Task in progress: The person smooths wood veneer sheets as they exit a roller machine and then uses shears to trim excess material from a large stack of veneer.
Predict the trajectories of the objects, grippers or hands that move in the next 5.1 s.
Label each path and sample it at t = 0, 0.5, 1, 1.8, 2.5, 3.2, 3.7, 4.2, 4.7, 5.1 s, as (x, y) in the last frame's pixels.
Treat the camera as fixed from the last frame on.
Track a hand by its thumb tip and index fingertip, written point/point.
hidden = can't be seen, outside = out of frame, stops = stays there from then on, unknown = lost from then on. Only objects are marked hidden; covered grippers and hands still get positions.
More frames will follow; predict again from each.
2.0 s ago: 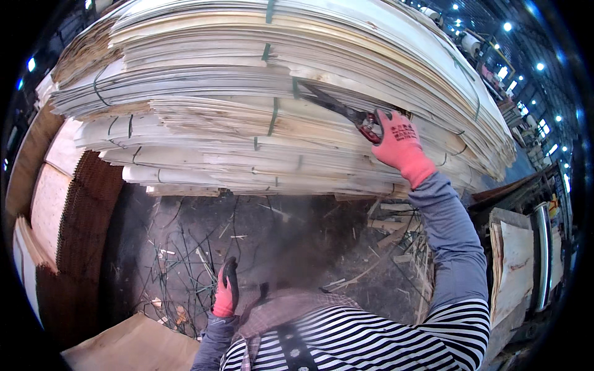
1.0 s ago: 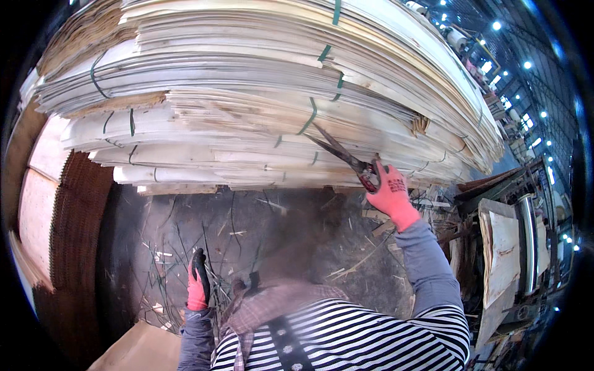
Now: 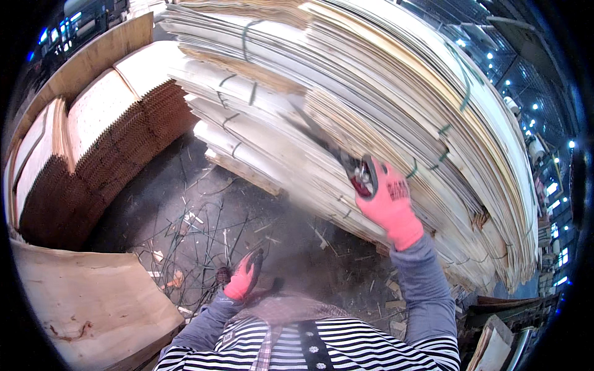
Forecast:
red-handled metal shears: (342, 158) (284, 61) (257, 130) (251, 151) (251, 140) (257, 173) (256, 177) (260, 184) (252, 170) (264, 259)
left hand: (255, 266)/(255, 254) (170, 229)/(171, 220) (171, 216)/(175, 209) (150, 239)/(155, 236) (203, 277)/(201, 272) (209, 294)/(205, 287) (207, 293)/(209, 288) (202, 303)/(203, 301) (208, 308)/(208, 301) (192, 276)/(199, 276)
right hand: (360, 192)/(371, 159) (294, 86)/(311, 63) (263, 150)/(278, 133) (254, 168)/(269, 154) (253, 154)/(261, 148) (260, 187)/(268, 176) (255, 188)/(265, 185) (261, 197)/(271, 187) (252, 186)/(263, 178) (263, 247)/(269, 249)

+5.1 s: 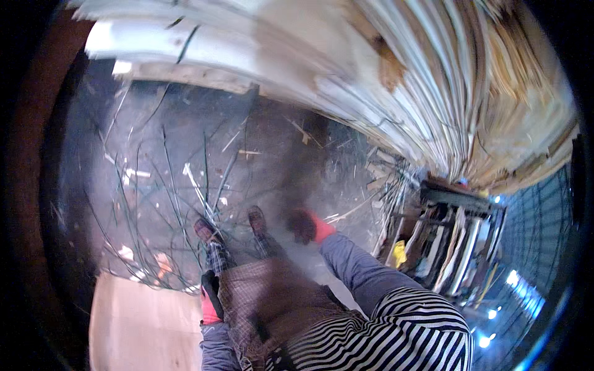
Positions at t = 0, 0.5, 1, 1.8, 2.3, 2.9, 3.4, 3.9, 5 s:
red-handled metal shears: (299, 221) (335, 143) (332, 158) (364, 143) (354, 155) (352, 142) (366, 129) (413, 157) (418, 194)
left hand: (204, 281)/(207, 271) (225, 281)/(217, 271) (246, 288)/(236, 278) (235, 277)/(226, 270) (238, 277)/(232, 270) (229, 279)/(221, 269) (210, 278)/(204, 272) (221, 260)/(211, 255) (190, 242)/(180, 228)
right hand: (292, 205)/(293, 200) (345, 143)/(342, 136) (339, 152)/(334, 146) (362, 146)/(357, 134) (348, 157)/(341, 147) (348, 153)/(339, 131) (361, 126)/(356, 111) (408, 162)/(402, 144) (410, 205)/(410, 198)

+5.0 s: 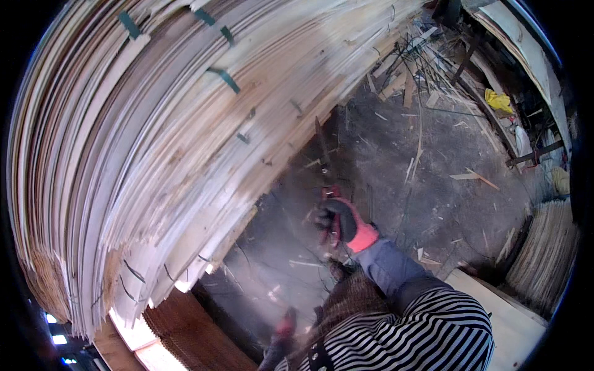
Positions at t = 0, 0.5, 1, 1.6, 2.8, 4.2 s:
red-handled metal shears: (329, 181) (253, 183) (307, 235) (442, 99) outside (436, 23)
left hand: (293, 310)/(288, 306) (286, 309)/(281, 300) (286, 290)/(281, 285) (331, 203)/(326, 199) (364, 109)/(359, 101) outside
right hand: (327, 205)/(318, 204) (244, 210)/(236, 189) (304, 222)/(297, 225) (440, 99)/(420, 90) outside (446, 37)/(430, 32)

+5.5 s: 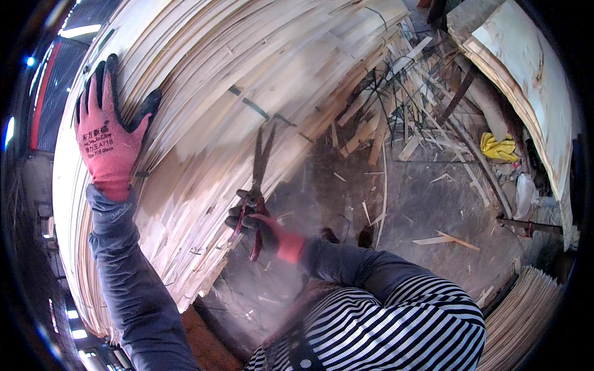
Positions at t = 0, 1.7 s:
red-handled metal shears: (255, 190) (284, 184)
left hand: (130, 115)/(104, 64) (109, 107)/(91, 70)
right hand: (247, 215)/(243, 192) (273, 199)/(269, 188)

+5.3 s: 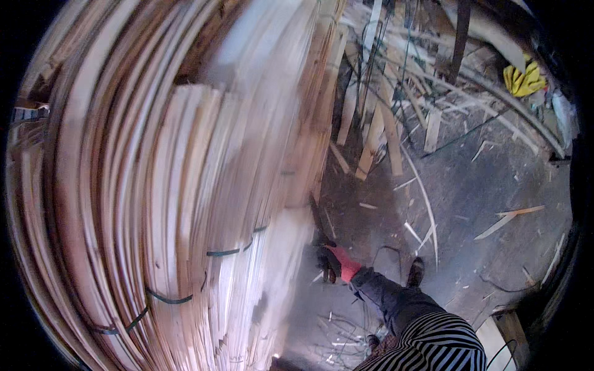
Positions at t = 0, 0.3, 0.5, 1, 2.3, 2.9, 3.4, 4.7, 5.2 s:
red-handled metal shears: (322, 237) (349, 257) (357, 183) outside (329, 29) hidden hidden hidden hidden
right hand: (324, 248)/(320, 247) (345, 262)/(336, 263) (358, 219)/(343, 211) outside (323, 44)/(316, 49) (333, 10)/(322, 19) outside unknown

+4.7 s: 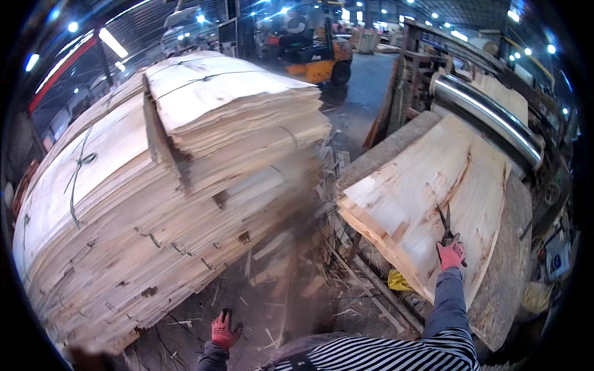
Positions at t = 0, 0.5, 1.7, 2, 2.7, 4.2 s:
red-handled metal shears: (447, 232) (370, 241) (81, 163) stops
left hand: (241, 327)/(228, 311) (306, 312)/(305, 289) (81, 200)/(88, 189) (227, 266)/(237, 263) (372, 322)/(371, 314) unknown
right hand: (438, 245)/(459, 234) (364, 266)/(373, 251) (372, 344)/(381, 334) (382, 357)/(394, 346) outside/(442, 367) (341, 335)/(355, 327)

